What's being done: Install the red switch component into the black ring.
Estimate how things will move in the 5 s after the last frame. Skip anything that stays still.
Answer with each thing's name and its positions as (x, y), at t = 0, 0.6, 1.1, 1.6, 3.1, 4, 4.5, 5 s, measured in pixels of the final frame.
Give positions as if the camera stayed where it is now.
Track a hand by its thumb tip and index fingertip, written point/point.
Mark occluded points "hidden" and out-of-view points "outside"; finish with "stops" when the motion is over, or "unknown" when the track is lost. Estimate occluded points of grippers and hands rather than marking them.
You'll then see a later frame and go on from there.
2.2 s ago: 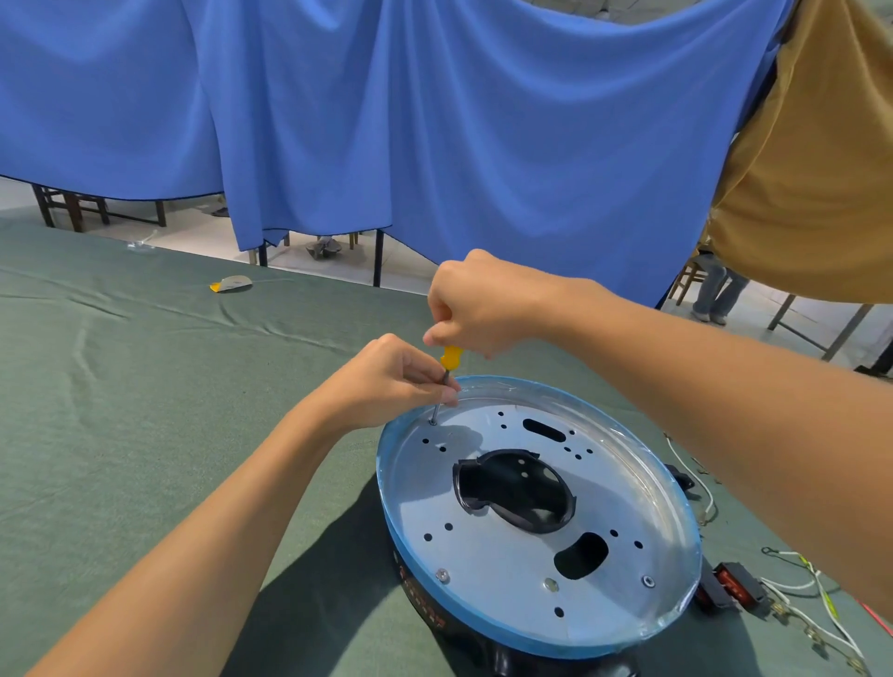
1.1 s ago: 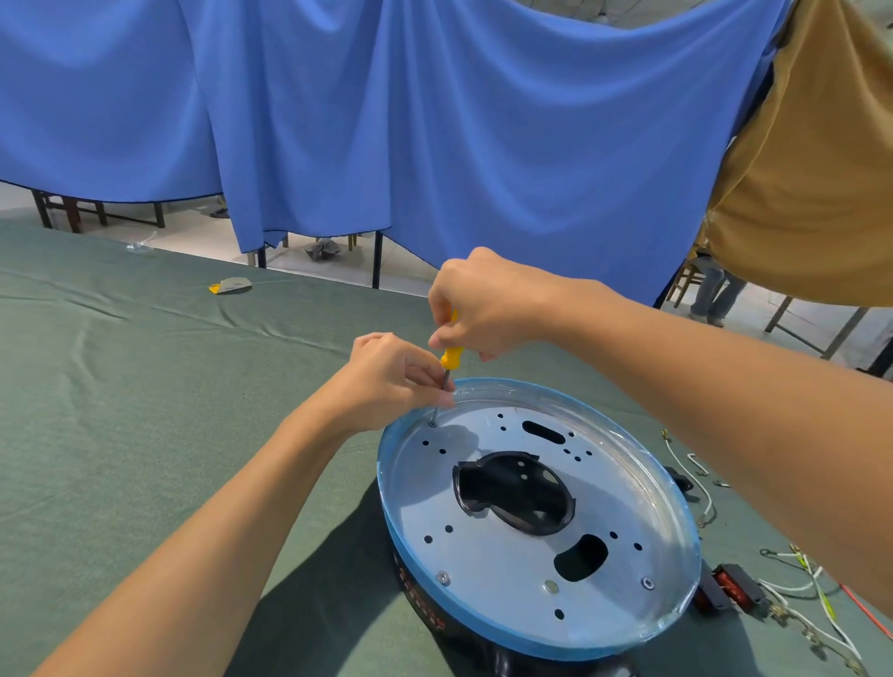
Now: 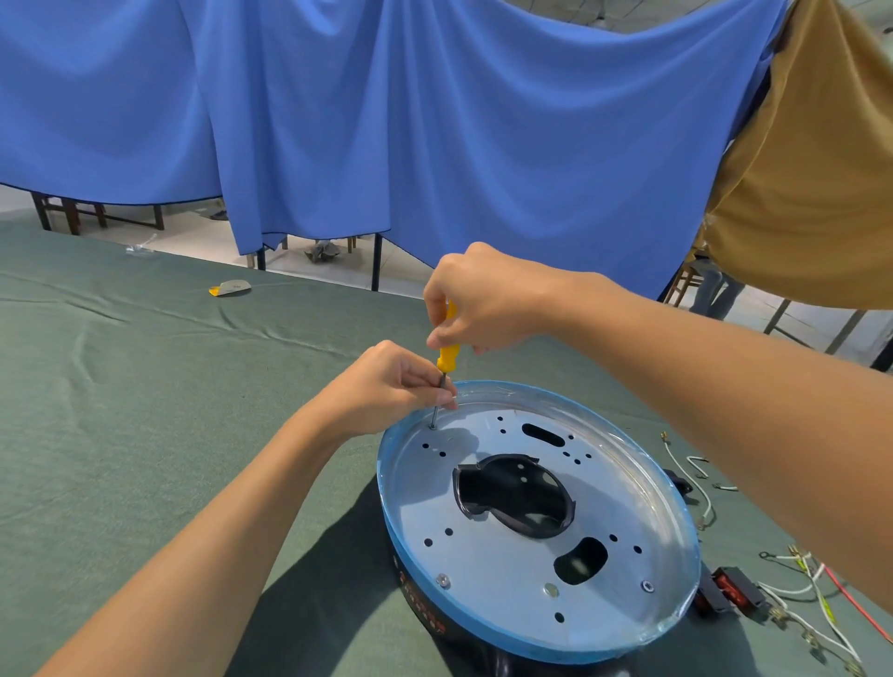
left hand: (448, 399)/(455, 399) (453, 397)/(452, 398) (451, 396)/(456, 389) (430, 387)/(446, 393) (437, 387)/(448, 425) (427, 414)/(437, 435) (425, 423)/(443, 433) (427, 421)/(426, 436)
right hand: (426, 336)/(448, 333) (424, 316)/(467, 324) (424, 353)/(438, 344) (426, 354)/(471, 351) (420, 342)/(437, 331) (438, 367)/(468, 345) (440, 355)/(462, 357) (432, 360)/(446, 348)

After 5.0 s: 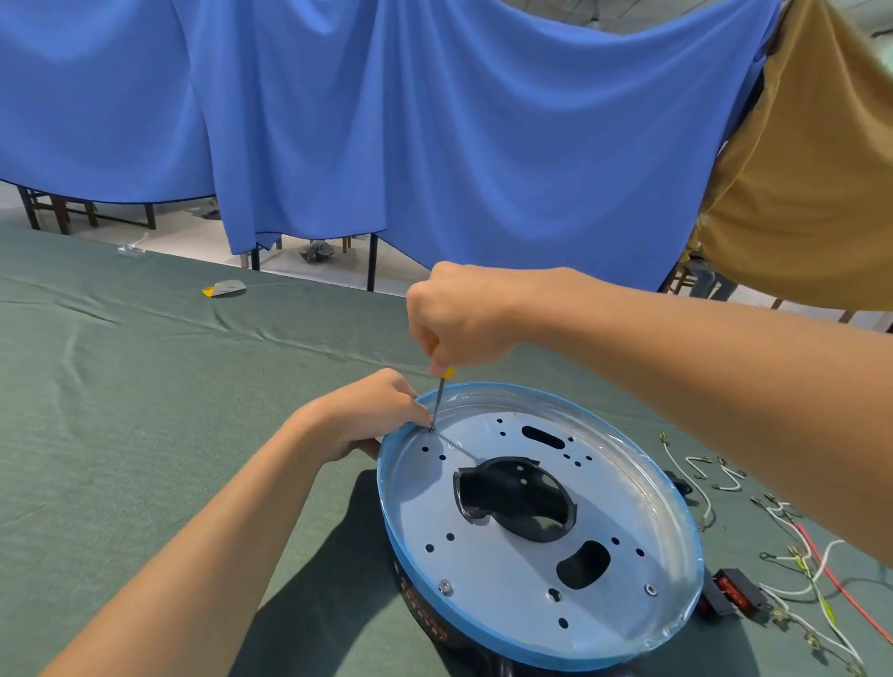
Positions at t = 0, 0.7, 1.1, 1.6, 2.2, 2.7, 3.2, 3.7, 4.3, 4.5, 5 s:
round blue metal housing with black ring: (539, 526) (535, 525) (532, 524) (518, 412) (480, 353) (448, 435) (448, 434) (432, 434) (433, 411) (429, 411) (427, 400)
yellow-handled screwdriver: (445, 373) (594, 411) (639, 430) (770, 386) (668, 489) (634, 547) (630, 562) stops
small metal nut: hidden hidden hidden hidden (614, 441) (614, 441) (614, 441) hidden hidden hidden (519, 389)
left hand: (426, 423)/(424, 439) (431, 423)/(427, 431) (438, 429)/(436, 444) (429, 286)/(467, 292) (415, 363)/(478, 306) (475, 497)/(495, 452) (515, 467)/(495, 453) (526, 427)/(507, 415) (511, 427)/(471, 420) (513, 415)/(484, 419) (478, 415)/(451, 420)
right hand: (431, 362)/(446, 351) (588, 383)/(604, 432) (621, 399)/(611, 438) (743, 368)/(709, 384) (641, 471)/(630, 500) (594, 524)/(611, 527) (581, 513)/(602, 521) (605, 430)/(594, 431) (605, 434)/(588, 433) (610, 434)/(601, 429) (528, 382)/(513, 380)

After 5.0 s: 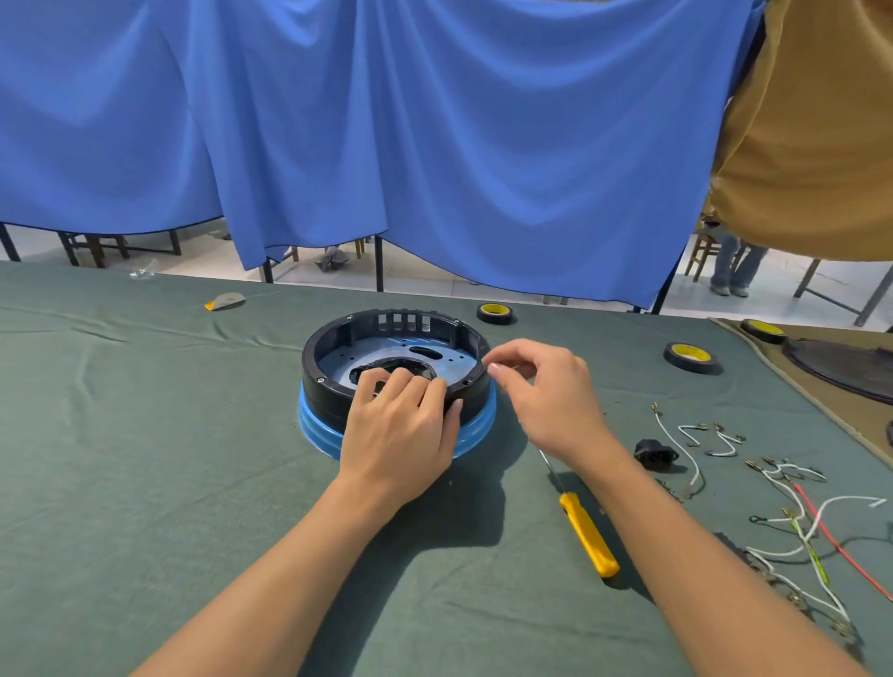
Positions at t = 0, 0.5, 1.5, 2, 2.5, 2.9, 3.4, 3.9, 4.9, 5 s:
round blue metal housing with black ring: (398, 387) (393, 386) (398, 385) (399, 387) (400, 379) (412, 296) (425, 350) (455, 443) (458, 465) (459, 466)
long silver screw: (592, 405) (592, 405) (582, 401) (583, 407) (514, 350) (544, 285) (553, 269) (481, 297) (385, 373) (383, 375)
small metal nut: (487, 368) (467, 378) hidden hidden hidden hidden hidden hidden hidden hidden
left hand: (449, 397)/(425, 404) (447, 394)/(428, 401) (455, 411)/(447, 390) (461, 457)/(440, 399) (492, 420)/(451, 345) (463, 328)/(406, 244) (354, 236)/(351, 268) (381, 318)/(377, 368) (378, 356)/(365, 418) (379, 355)/(368, 419)
right hand: (494, 360)/(480, 360) (473, 370)/(465, 365) (587, 405)/(596, 407) (603, 411)/(596, 416) (501, 367)/(488, 360) (532, 298)/(522, 278) (543, 279)/(533, 254) (475, 302)/(465, 297) (395, 353)/(387, 362) (394, 356)/(382, 362)

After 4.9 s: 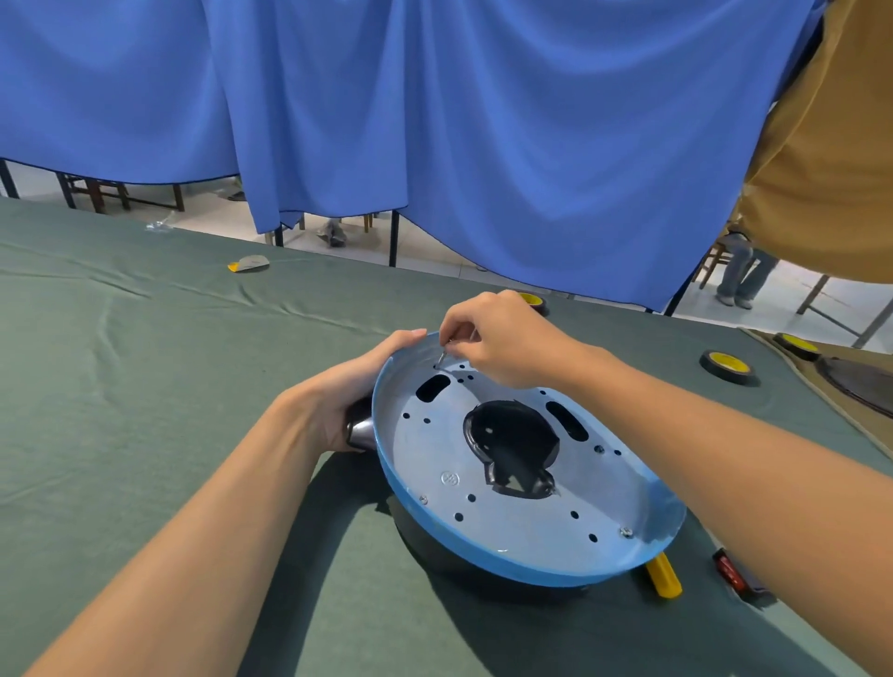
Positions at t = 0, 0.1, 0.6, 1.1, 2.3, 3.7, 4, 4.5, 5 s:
round blue metal housing with black ring: (516, 461) (517, 462) (517, 462) (518, 461) (517, 464) (508, 413) (547, 460) (565, 484) (571, 502)
yellow-handled screwdriver: (661, 574) (661, 574) (661, 574) (661, 574) (661, 574) (673, 362) (593, 321) (556, 299) (518, 315)
long silver screw: (442, 357) (439, 359) (437, 362) (436, 362) hidden hidden hidden hidden (462, 410)
left hand: (435, 338)/(422, 402) (436, 338)/(426, 404) (436, 335)/(426, 404) (437, 337)/(430, 404) (437, 335)/(428, 402) (418, 332)/(406, 375) (452, 353)/(440, 403) (458, 361)/(455, 422) (451, 382)/(442, 421)
right hand: (450, 337)/(440, 345) (448, 340)/(434, 345) (437, 349)/(432, 357) (441, 358)/(427, 358) (429, 349)/(446, 361) (645, 348)/(641, 365) (545, 317)/(557, 297) (521, 258)/(547, 240) (488, 275)/(502, 250)

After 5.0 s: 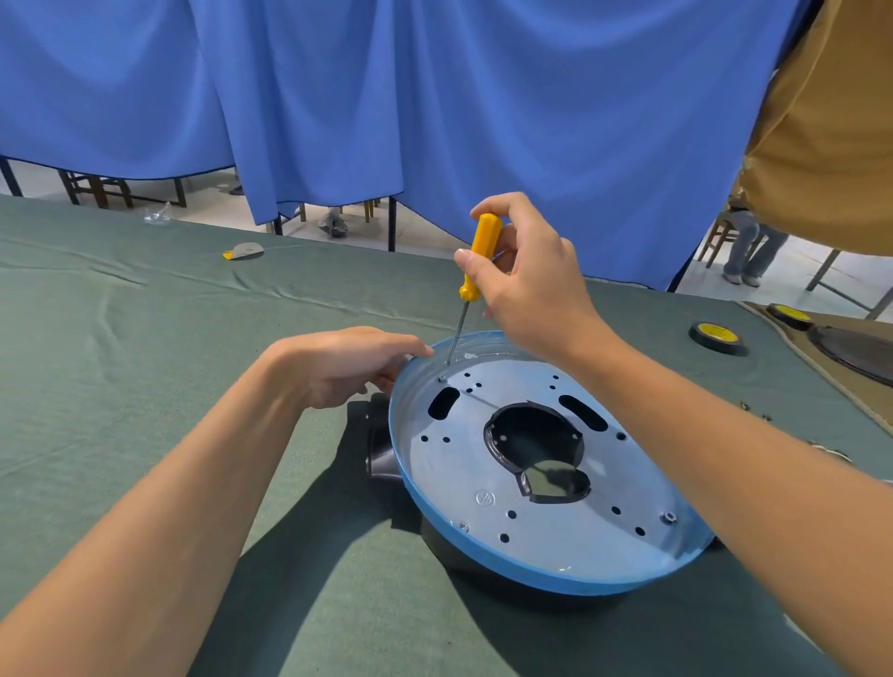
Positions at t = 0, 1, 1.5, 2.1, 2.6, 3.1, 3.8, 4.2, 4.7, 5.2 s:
yellow-handled screwdriver: (474, 276) (451, 291) (449, 291) (455, 299) (442, 301) (454, 308) (449, 305) (453, 306) (443, 296) (450, 297)
left hand: (431, 353)/(425, 392) (441, 373)/(444, 378) (462, 356)/(449, 358) (457, 355)/(452, 359) (456, 354)/(459, 348) (464, 354)/(458, 353) (468, 346)/(461, 352) (463, 345)/(459, 345) (460, 339)/(459, 351) (469, 344)/(467, 348)
right hand: (457, 246)/(472, 221) (424, 269)/(446, 257) (426, 272)/(445, 256) (430, 280)/(439, 271) (419, 279)/(437, 268) (427, 265)/(452, 265) (421, 276)/(454, 273) (423, 273)/(454, 272) (422, 287)/(428, 270) (421, 276)/(454, 266)

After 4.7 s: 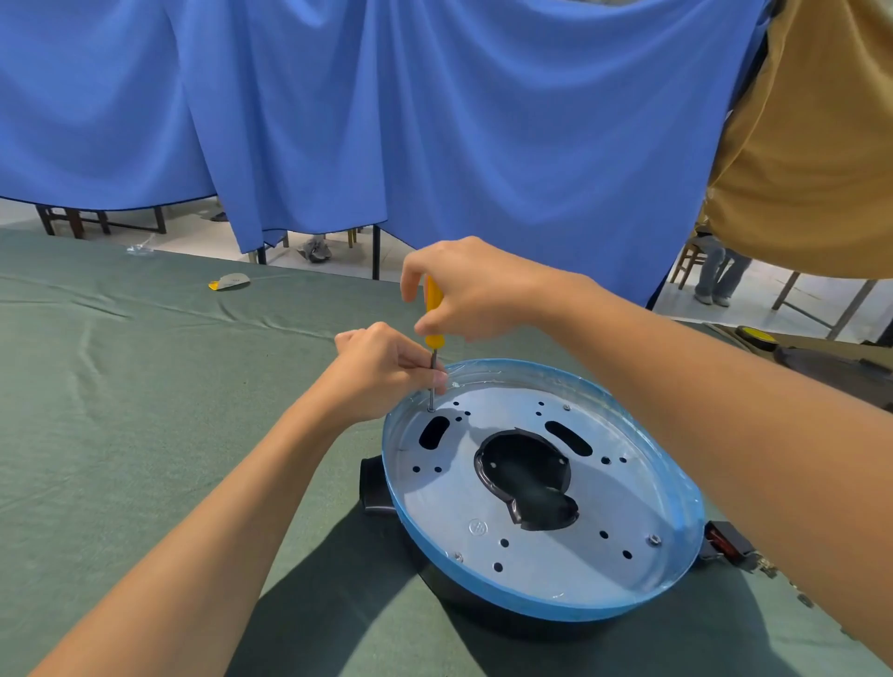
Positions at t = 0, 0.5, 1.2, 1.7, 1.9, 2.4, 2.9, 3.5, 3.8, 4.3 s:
yellow-handled screwdriver: (434, 331) (439, 332) (434, 332) (441, 338) (440, 338) (442, 341) (443, 348) (440, 346) (439, 336) (435, 339)
right hand: (412, 320)/(417, 303) (410, 309)/(443, 300) (403, 314)/(435, 300) (405, 301)/(451, 300) (419, 319)/(434, 315) (417, 308)/(451, 307) (424, 333)/(459, 332) (445, 312)/(439, 321) (436, 334)/(433, 327) (404, 312)/(446, 322)

